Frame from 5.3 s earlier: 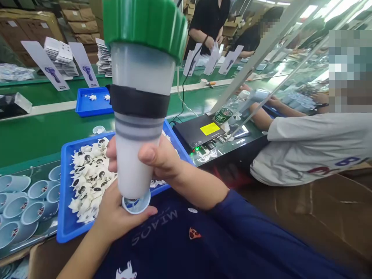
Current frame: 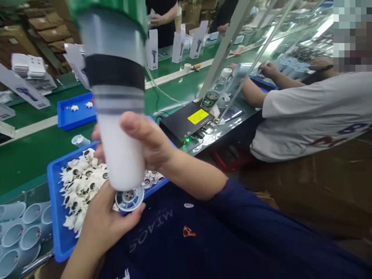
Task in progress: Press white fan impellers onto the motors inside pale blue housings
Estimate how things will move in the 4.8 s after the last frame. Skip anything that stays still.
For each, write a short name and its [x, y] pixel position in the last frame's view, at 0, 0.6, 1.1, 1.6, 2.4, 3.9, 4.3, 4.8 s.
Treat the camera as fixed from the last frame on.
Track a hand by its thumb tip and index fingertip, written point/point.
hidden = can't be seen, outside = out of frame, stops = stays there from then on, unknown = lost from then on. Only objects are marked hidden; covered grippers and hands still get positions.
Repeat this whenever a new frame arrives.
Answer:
white dispenser bottle with green cap: [116, 89] [117, 106] [198, 105] [193, 108] [193, 108] [193, 108] [193, 108] [199, 111]
pale blue fan housing: [129, 198] [137, 199] [83, 188] [78, 186] [105, 188] [97, 124] [95, 131] [95, 131]
left hand: [136, 197]/[129, 181] [143, 199]/[135, 194] [100, 187]/[89, 181] [96, 185]/[82, 179] [118, 195]/[108, 175] [98, 129]/[93, 127] [52, 180]/[45, 181] [24, 214]/outside
right hand: [109, 118]/[103, 122] [97, 150]/[101, 140] [182, 115]/[188, 107] [133, 173]/[134, 178] [134, 173]/[124, 171] [151, 179]/[145, 181] [194, 145]/[194, 137] [185, 129]/[198, 113]

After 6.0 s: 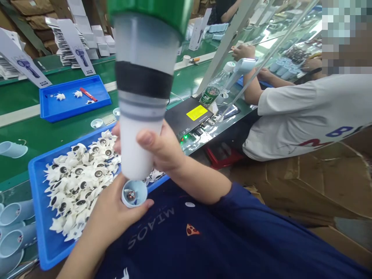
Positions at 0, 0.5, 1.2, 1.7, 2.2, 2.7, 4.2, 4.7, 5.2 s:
white dispenser bottle with green cap: [143, 89] [196, 103] [196, 103] [196, 103] [196, 103] [196, 103] [140, 99] [200, 94] [197, 104]
pale blue fan housing: [134, 193] [70, 193] [59, 201] [88, 204] [116, 177] [98, 119] stops
pale blue fan housing: hidden hidden hidden hidden hidden hidden [133, 200] [78, 205] [53, 202]
white fan impeller: hidden hidden hidden [110, 185] [117, 178] hidden hidden hidden hidden
left hand: [144, 196]/[131, 180] [88, 184]/[77, 183] [83, 187]/[66, 187] [101, 208]/[92, 187] [116, 175]/[108, 155] [73, 122]/[64, 125] [148, 193]/[136, 188] [93, 196]/[79, 178] [71, 190]/[51, 186]
right hand: [131, 109]/[122, 119] [145, 155]/[145, 146] [115, 169]/[112, 169] [114, 184]/[109, 179] [124, 184]/[119, 177] [179, 154]/[175, 147] [128, 89]/[99, 122] [200, 93]/[177, 100] [117, 173]/[113, 180]

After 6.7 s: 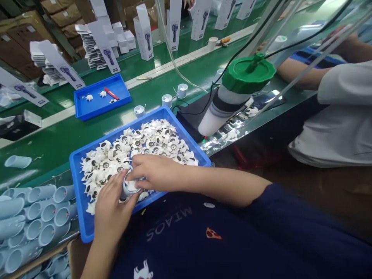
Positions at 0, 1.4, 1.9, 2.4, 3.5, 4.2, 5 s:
white dispenser bottle with green cap: [232, 95] [232, 95] [232, 95] [232, 95] [267, 82] hidden [223, 100]
pale blue fan housing: [130, 185] [123, 189] [125, 178] [104, 131] [105, 126] stops
pale blue fan housing: hidden hidden hidden hidden [83, 197] [149, 205] [100, 180]
white fan impeller: [132, 184] [127, 188] [127, 179] hidden hidden hidden hidden
left hand: [137, 187]/[128, 168] [135, 184]/[122, 170] [137, 182]/[125, 166] [112, 123]/[105, 119] [107, 196]/[97, 177] [163, 200]/[151, 197] [112, 176]/[88, 166]
right hand: [134, 185]/[126, 181] [132, 212]/[119, 183] [144, 204]/[144, 185] [173, 193]/[165, 194] [268, 101]/[227, 92] unknown

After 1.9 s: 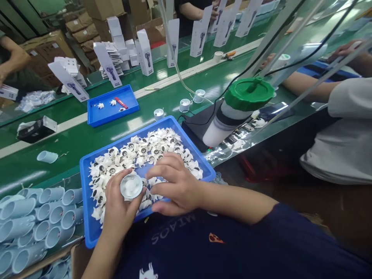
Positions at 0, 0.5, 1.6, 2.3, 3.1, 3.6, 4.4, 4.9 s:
white dispenser bottle with green cap: [234, 111] [234, 111] [266, 102] [132, 157] [224, 118] stops
pale blue fan housing: [131, 187] [111, 139] [116, 138] stops
pale blue fan housing: hidden hidden [82, 210] [146, 234] [102, 188] [110, 189] [131, 193] [141, 190]
white fan impeller: hidden hidden hidden hidden hidden hidden [148, 180] [149, 189]
left hand: [141, 189]/[130, 174] [119, 131]/[113, 127] [112, 202]/[104, 184] [166, 209]/[155, 206] [117, 183]/[95, 172] [124, 184]/[115, 173] [144, 192]/[137, 174] [149, 193]/[144, 175]
right hand: [147, 213]/[148, 193] [176, 204]/[168, 204] [266, 121]/[229, 108] unknown

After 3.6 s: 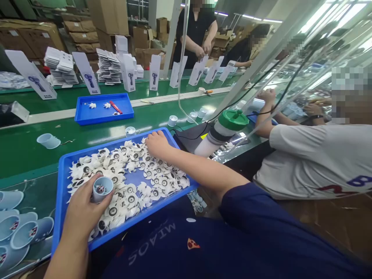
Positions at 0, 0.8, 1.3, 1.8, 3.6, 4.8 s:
white dispenser bottle with green cap: [222, 131] [222, 131] [222, 131] [222, 131] [235, 122] [210, 118]
pale blue fan housing: [102, 188] [138, 187] [147, 185] [155, 185] [145, 129] [145, 129]
pale blue fan housing: hidden hidden hidden hidden [92, 200] [113, 198]
white fan impeller: hidden [145, 181] [144, 191] [142, 190] hidden hidden
left hand: [112, 187]/[102, 175] [138, 194]/[133, 175] [143, 195]/[140, 176] [145, 190]/[140, 173] [105, 205]/[102, 184] [128, 197]/[116, 182]
right hand: [150, 146]/[148, 146] [144, 187]/[139, 179] [146, 193]/[140, 185] [142, 193]/[144, 189] [215, 135]/[209, 128] [198, 138]/[185, 130]

